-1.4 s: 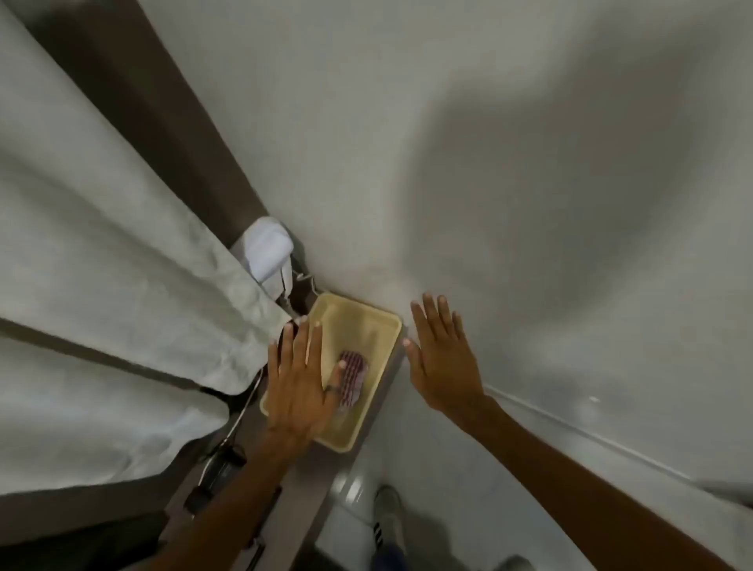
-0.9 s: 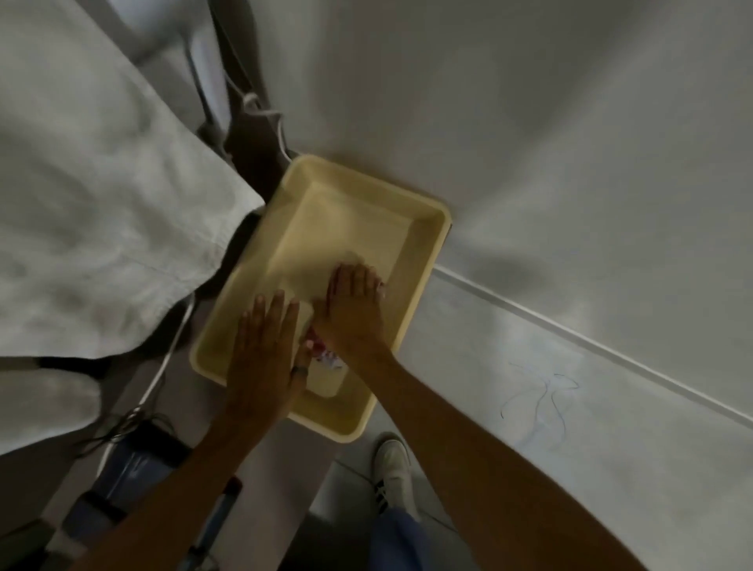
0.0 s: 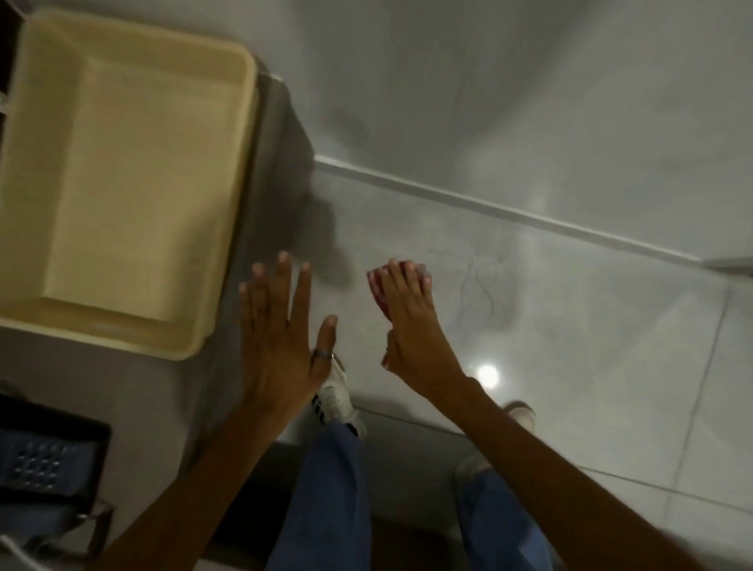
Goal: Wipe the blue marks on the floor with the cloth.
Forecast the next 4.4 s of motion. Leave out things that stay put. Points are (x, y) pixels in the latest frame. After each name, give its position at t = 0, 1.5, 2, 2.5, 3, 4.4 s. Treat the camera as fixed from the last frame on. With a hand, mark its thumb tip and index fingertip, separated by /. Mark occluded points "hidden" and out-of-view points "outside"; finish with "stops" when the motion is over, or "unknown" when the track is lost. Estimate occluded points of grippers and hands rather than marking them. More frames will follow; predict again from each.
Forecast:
red and white checked cloth: (398, 304) (469, 328) (481, 282) (469, 281) (458, 324) (487, 259)
left hand: (331, 313)/(295, 261) (407, 297)/(399, 273) stops
right hand: (385, 339)/(386, 269) (462, 331)/(460, 306) (473, 279)/(479, 254) (457, 277)/(467, 252) (444, 322)/(455, 298) (477, 249)/(494, 230)

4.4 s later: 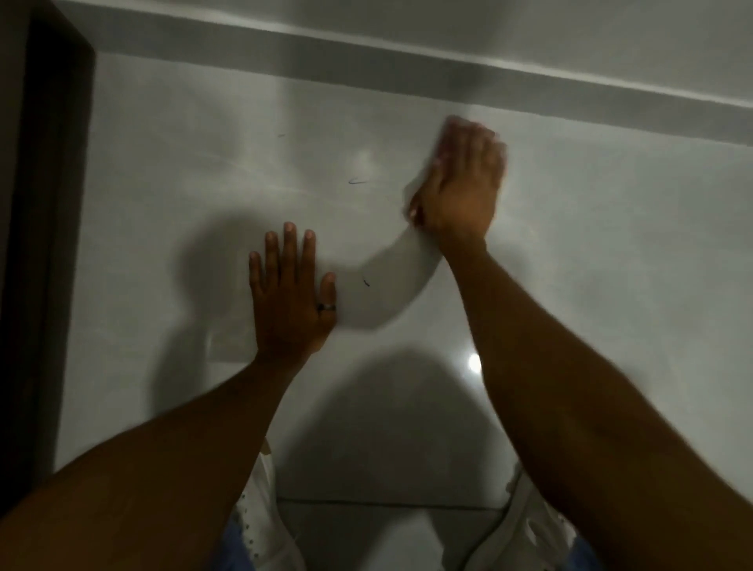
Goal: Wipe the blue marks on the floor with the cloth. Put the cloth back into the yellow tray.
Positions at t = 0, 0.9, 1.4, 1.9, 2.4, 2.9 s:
red and white checked cloth: (461, 168) (359, 267) (402, 298) (487, 294) (382, 279) hidden
right hand: (439, 159)/(465, 119) (336, 288)/(317, 244) (394, 312)/(371, 272) (471, 303)/(453, 263) (369, 315)/(354, 251) unknown

